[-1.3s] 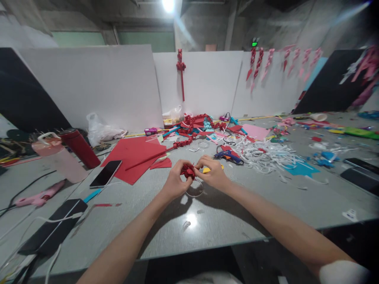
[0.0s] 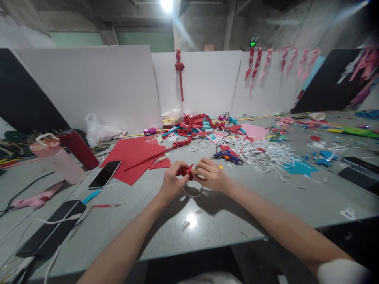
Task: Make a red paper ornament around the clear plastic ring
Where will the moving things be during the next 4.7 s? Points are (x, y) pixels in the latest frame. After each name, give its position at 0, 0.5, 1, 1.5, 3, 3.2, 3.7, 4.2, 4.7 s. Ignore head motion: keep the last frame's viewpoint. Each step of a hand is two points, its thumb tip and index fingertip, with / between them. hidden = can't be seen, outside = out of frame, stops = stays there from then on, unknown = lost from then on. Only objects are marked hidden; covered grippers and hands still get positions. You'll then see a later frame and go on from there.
left hand: (189, 173)/(190, 170) (189, 171)/(189, 169) (186, 172)/(186, 164) (189, 175)/(189, 163) (189, 175)/(188, 165) (189, 174)/(188, 165) (190, 175)/(188, 165) (191, 176)/(189, 165) (193, 180)/(192, 165)
right hand: (193, 174)/(193, 178) (193, 171)/(193, 175) (193, 175)/(192, 177) (190, 174)/(191, 169) (191, 172)/(190, 168) (191, 172)/(192, 169) (191, 172)/(190, 168) (190, 174)/(191, 171) (192, 174)/(193, 174)

